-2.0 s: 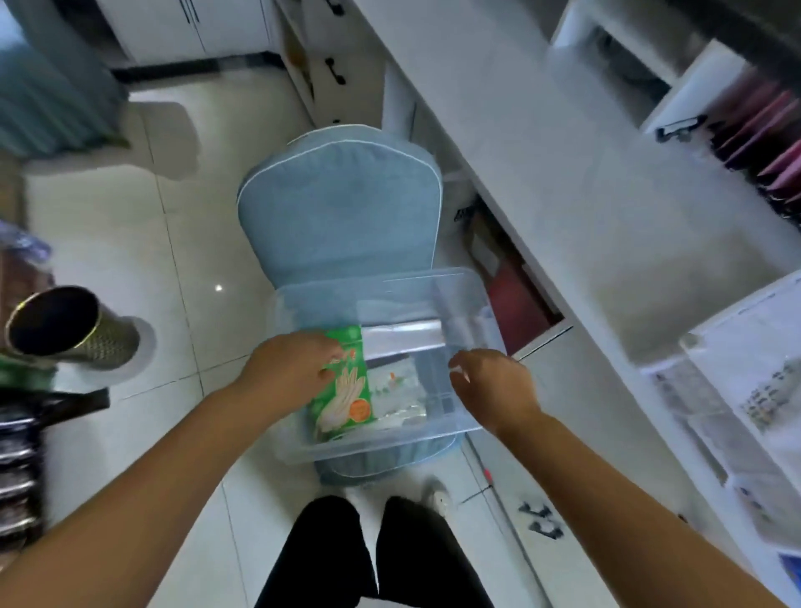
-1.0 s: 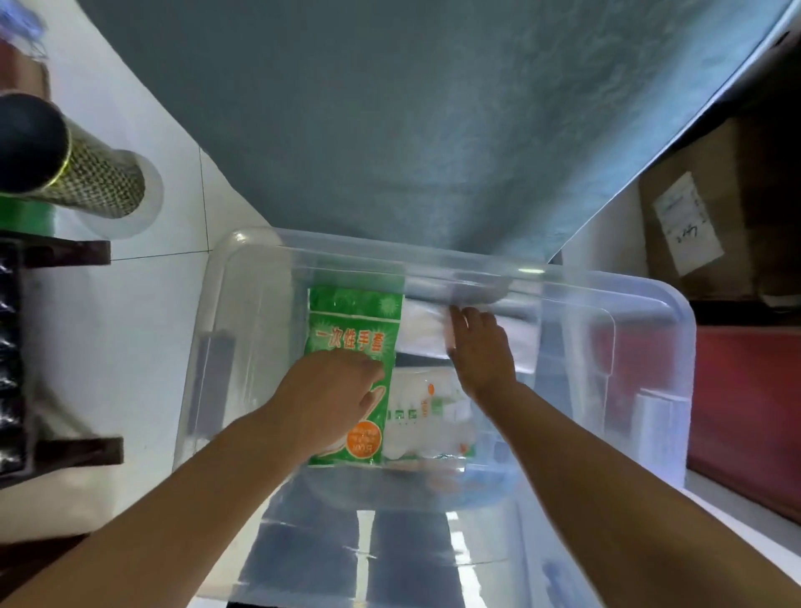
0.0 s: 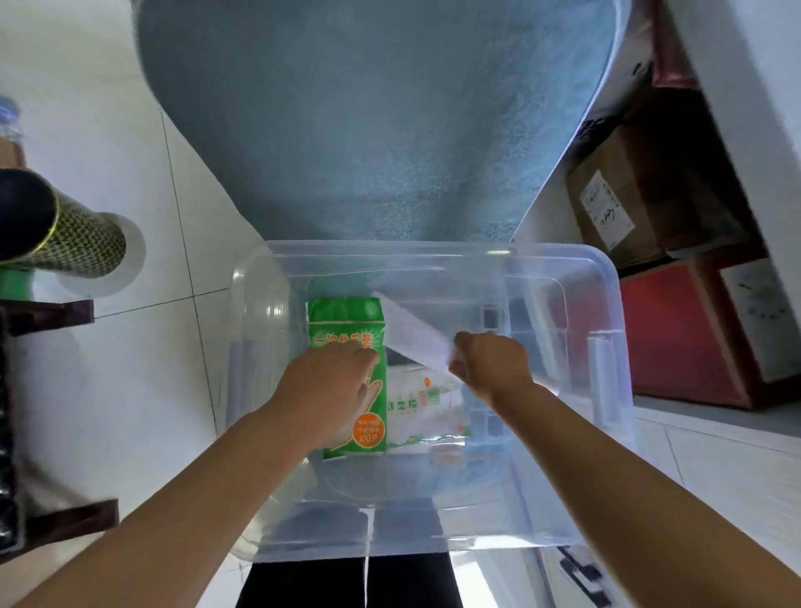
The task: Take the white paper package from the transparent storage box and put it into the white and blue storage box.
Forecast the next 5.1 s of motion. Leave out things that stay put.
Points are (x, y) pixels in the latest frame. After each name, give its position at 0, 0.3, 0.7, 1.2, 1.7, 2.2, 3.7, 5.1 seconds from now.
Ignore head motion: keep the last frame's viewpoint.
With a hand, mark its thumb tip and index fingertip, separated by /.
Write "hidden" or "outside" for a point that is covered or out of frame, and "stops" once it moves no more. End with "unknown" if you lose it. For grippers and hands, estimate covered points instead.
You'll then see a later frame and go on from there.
white banded bag bundle: (438, 351) (510, 412) hidden hidden hidden hidden hidden hidden
green glove packet with white back: (425, 401) (425, 401) (425, 401) (425, 401) (425, 401) (425, 401) (425, 401) (402, 409)
left hand: (368, 375)/(372, 358) (434, 397)/(479, 331) outside unknown
right hand: (456, 354)/(461, 349) (516, 415)/(530, 396) unknown

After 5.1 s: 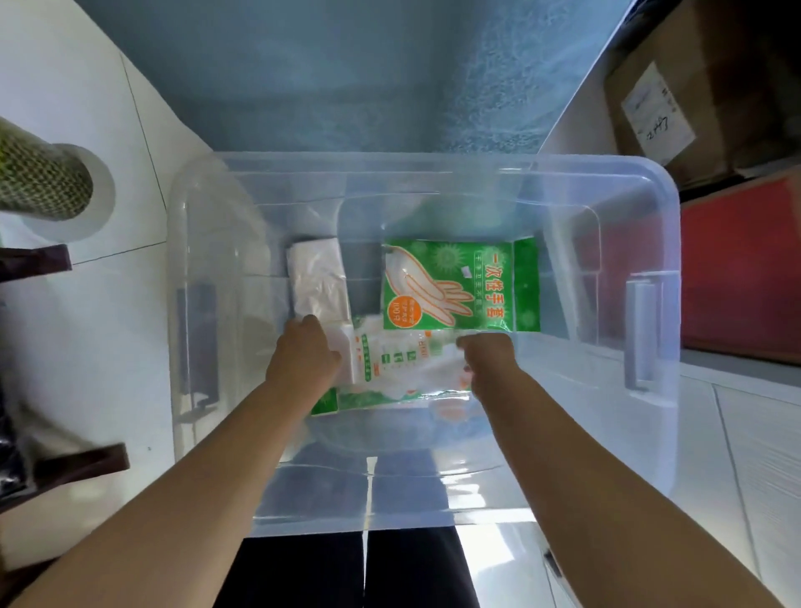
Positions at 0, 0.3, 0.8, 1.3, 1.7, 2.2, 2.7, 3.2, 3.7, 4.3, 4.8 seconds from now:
transparent storage box: (423, 338) (423, 338) (423, 338) (423, 338) (423, 338) (422, 339) (394, 336) (403, 410) stops
glossy translucent bag bundle: (320, 298) (320, 298) (320, 298) (320, 298) (320, 298) (320, 298) (308, 319) (411, 383) hidden hidden hidden
green glove packet with white back: (403, 361) (404, 365) (473, 348) (466, 351) (452, 332) (458, 329) (458, 329) hidden hidden hidden hidden
left hand: (332, 348)/(315, 332) (339, 354)/(331, 337) (385, 371)/(373, 323) (419, 328)/(444, 314) (405, 307)/(431, 283) (237, 287)/(246, 259) (219, 285)/(243, 272) (370, 377)/(352, 341) unknown
right hand: (461, 345)/(462, 346) (446, 358)/(454, 360) (532, 354)/(533, 350) (560, 343)/(557, 344) (518, 335)/(501, 324) (350, 312)/(354, 311) (316, 313)/(326, 313) (428, 369)/(416, 361) unknown

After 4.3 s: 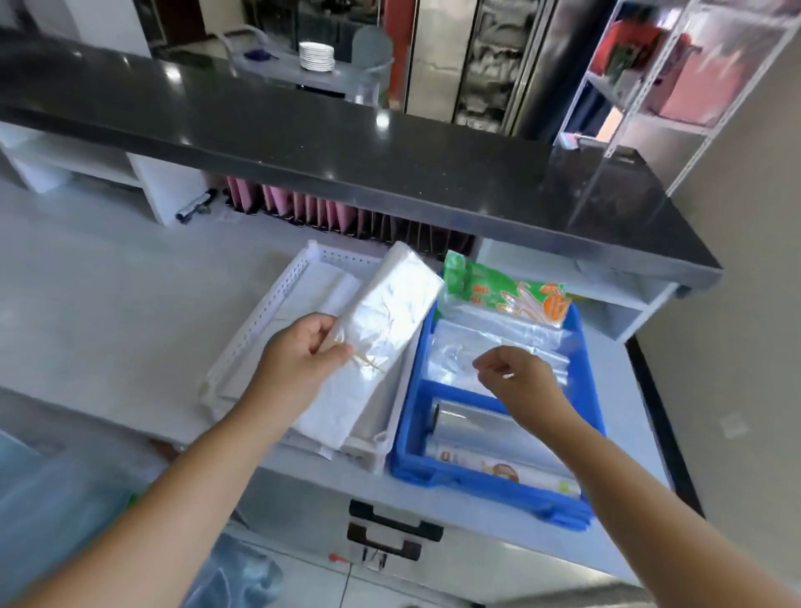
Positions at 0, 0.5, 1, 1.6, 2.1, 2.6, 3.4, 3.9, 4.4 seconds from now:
glossy translucent bag bundle: (369, 349) (424, 296) (484, 258) (509, 331) (501, 338) (498, 340) (500, 341) (510, 346) (506, 348)
clear plastic bag stack: (482, 364) (483, 363) (497, 362) (505, 381) (489, 383) (482, 385) (487, 382) stops
left hand: (349, 345)/(351, 340) (399, 298)/(401, 293) (461, 265)/(461, 260) (490, 350)/(485, 346) (469, 330)/(470, 330) (458, 324)/(468, 330) (477, 369)/(476, 358) (467, 359)/(463, 355) (434, 353)/(459, 348)
right hand: (483, 375)/(473, 369) (493, 365)/(492, 350) (519, 385)/(519, 376) (538, 405)/(523, 394) (502, 372)/(501, 361) (510, 369)/(498, 364) (508, 375)/(497, 364) (536, 383)/(525, 372) (541, 375)/(530, 366)

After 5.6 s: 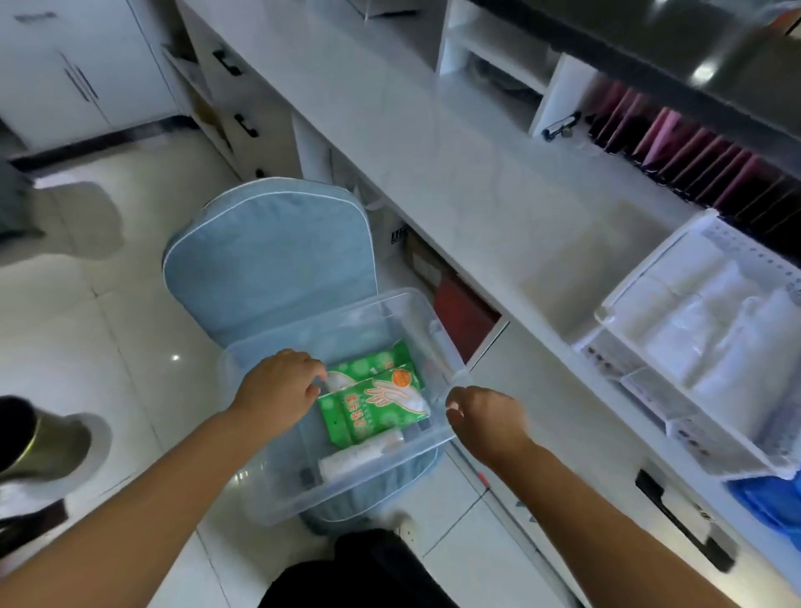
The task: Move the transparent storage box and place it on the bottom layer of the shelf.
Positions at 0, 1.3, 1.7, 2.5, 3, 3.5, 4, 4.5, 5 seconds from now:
transparent storage box: (344, 401) (334, 401) (344, 539) outside outside outside outside outside outside
left hand: (315, 381)/(324, 371) (303, 332)/(308, 328) (333, 426)/(331, 426) outside outside outside outside outside outside
right hand: (454, 402)/(446, 401) (370, 488)/(392, 489) outside unknown

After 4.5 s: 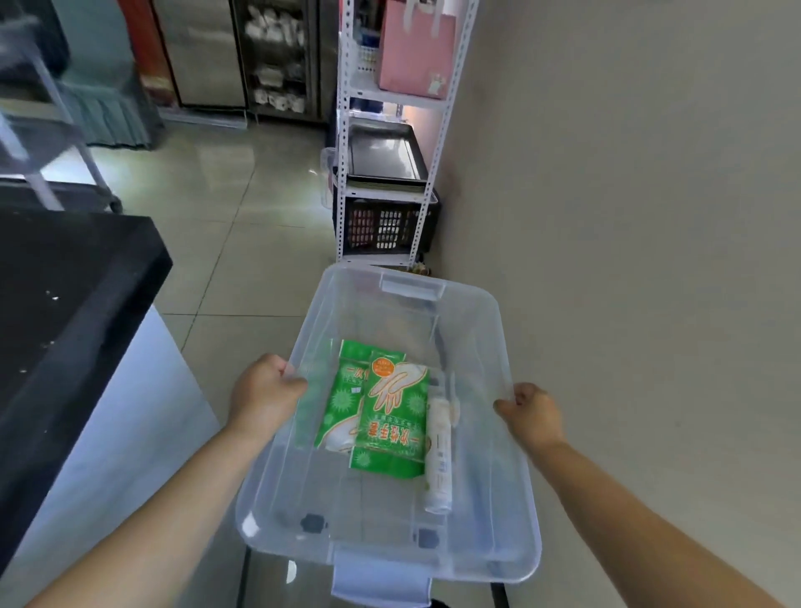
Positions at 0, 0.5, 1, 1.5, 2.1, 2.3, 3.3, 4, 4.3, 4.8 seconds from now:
transparent storage box: (396, 426) (367, 269) (294, 207) (238, 151) (199, 100) (197, 94) (261, 94) (288, 119) (300, 134) (306, 135)
left hand: (298, 383)/(293, 385) (297, 252)/(292, 250) (228, 203)/(221, 202) (180, 142)/(174, 142) (148, 85)/(143, 85) (149, 76)/(144, 75) (247, 77)/(245, 79) (288, 109)/(285, 110) (299, 123)/(297, 125) (312, 121)/(310, 123)
right hand: (501, 408)/(507, 408) (428, 256)/(435, 251) (338, 185)/(343, 187) (284, 139)/(287, 135) (239, 96)/(242, 98) (234, 89)/(237, 92) (289, 109)/(290, 110) (297, 132)/(299, 128) (308, 144)/(308, 146) (315, 147)/(320, 149)

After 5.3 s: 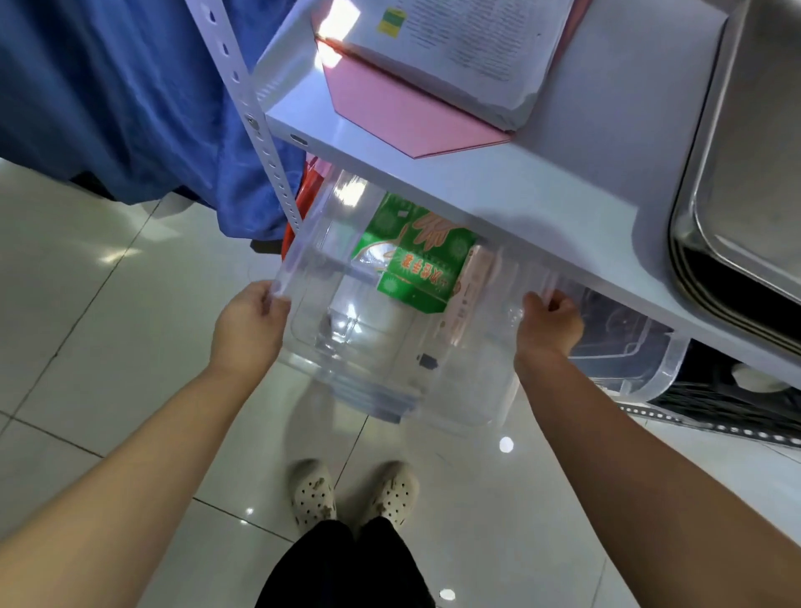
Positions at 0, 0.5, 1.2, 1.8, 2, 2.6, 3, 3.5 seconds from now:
transparent storage box: (407, 307) (414, 299) (409, 295) (402, 297) (394, 292) (379, 289) (391, 286) (413, 297)
transparent box lid: (613, 345) (613, 345) (592, 343) (528, 342) (509, 358) (411, 301) (405, 294) (414, 291)
left hand: (277, 294)/(283, 294) (285, 301)/(286, 312) (282, 304)/(282, 293) (276, 309)/(286, 309) (263, 310)/(278, 309) (256, 301)/(279, 289) (267, 303)/(269, 312) (280, 299)/(283, 314)
right hand: (530, 299)/(526, 303) (529, 362)/(548, 340) (642, 363)/(631, 376) (469, 367)/(496, 371) (407, 375)/(444, 367) (296, 341)/(313, 295) (295, 351)/(316, 299) (504, 390)/(517, 390)

